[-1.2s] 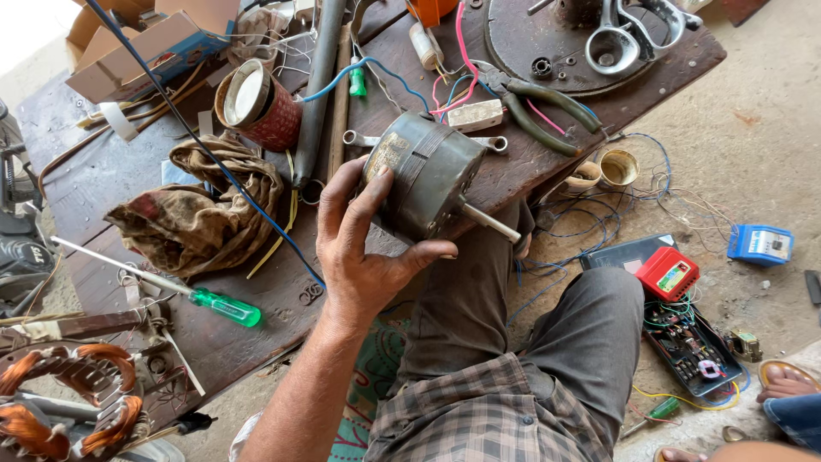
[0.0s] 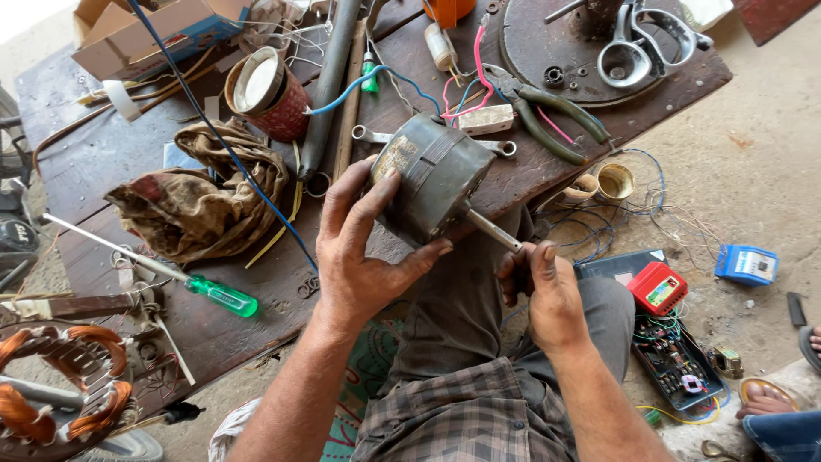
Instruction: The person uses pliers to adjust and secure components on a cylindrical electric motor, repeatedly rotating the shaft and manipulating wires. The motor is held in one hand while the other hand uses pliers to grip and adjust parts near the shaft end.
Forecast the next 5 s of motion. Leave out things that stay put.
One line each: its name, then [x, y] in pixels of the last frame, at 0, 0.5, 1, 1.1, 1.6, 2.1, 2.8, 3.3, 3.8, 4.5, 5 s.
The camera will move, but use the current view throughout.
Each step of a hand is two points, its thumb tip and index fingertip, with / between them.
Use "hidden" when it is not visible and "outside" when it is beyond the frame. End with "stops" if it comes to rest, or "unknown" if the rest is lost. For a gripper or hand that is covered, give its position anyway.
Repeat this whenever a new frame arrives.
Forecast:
grey cylindrical electric motor with shaft and wires: [430, 178] [442, 168] [422, 162] [413, 153] [414, 154] [416, 158] [428, 160] stops
left hand: [447, 245]/[395, 171] [387, 222]/[412, 147] [361, 193]/[353, 163] [367, 211]/[357, 189] [350, 201]/[360, 198] [357, 215]/[356, 228] [356, 210]/[352, 196] [336, 200]/[371, 224] [383, 231]/[350, 190] [377, 211]/[374, 198] [374, 214]/[370, 204]
right hand: [552, 253]/[505, 275] [630, 341]/[557, 317] [550, 320]/[560, 267] [510, 300]/[529, 250] [430, 236]/[491, 145] [430, 243]/[499, 158] [427, 240]/[496, 168] [425, 240]/[495, 167] [425, 240]/[494, 166] [416, 237]/[497, 163] [409, 238]/[490, 173]

